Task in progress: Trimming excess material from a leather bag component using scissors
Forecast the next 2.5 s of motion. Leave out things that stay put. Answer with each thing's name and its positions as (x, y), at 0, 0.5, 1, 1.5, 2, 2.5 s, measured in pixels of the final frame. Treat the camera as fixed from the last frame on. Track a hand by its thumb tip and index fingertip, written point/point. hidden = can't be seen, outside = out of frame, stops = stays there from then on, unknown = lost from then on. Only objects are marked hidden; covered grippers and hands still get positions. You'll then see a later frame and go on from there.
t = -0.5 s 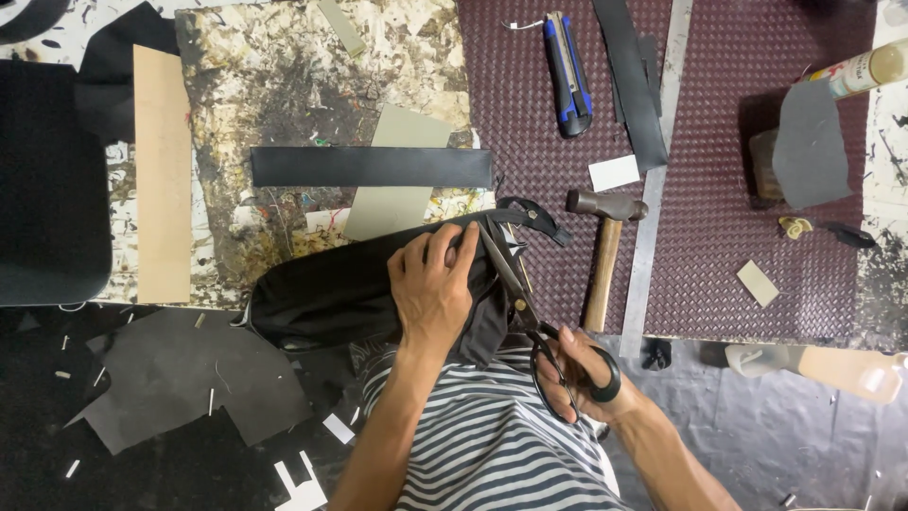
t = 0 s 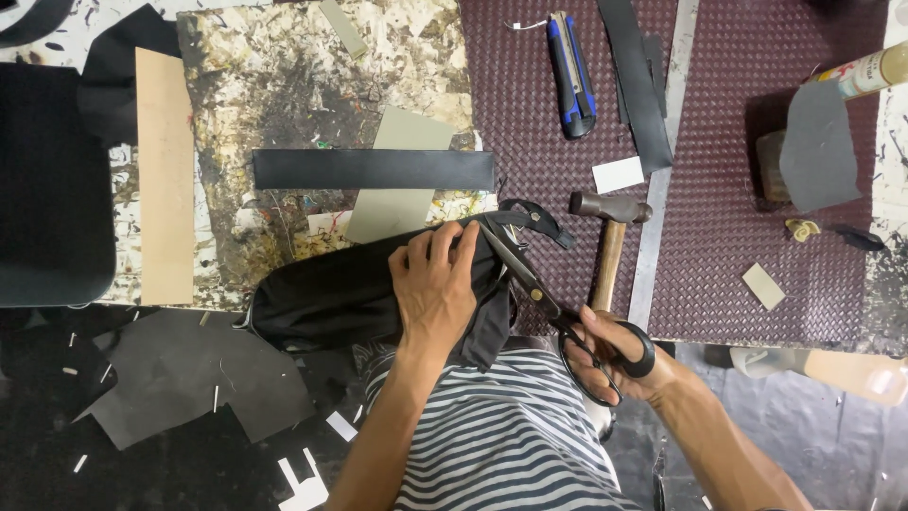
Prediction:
large black-handled scissors: (545, 304) (520, 316) (517, 324) stops
left hand: (449, 250)/(473, 225) (456, 262)/(470, 239) (450, 261)/(464, 240) (452, 264)/(464, 240) (446, 264)/(456, 241) (448, 260)/(453, 242)
right hand: (585, 314)/(586, 364) (533, 345)/(539, 385) (550, 340)/(544, 387) (534, 333)/(531, 386) (535, 348)/(535, 395) (549, 334)/(545, 386)

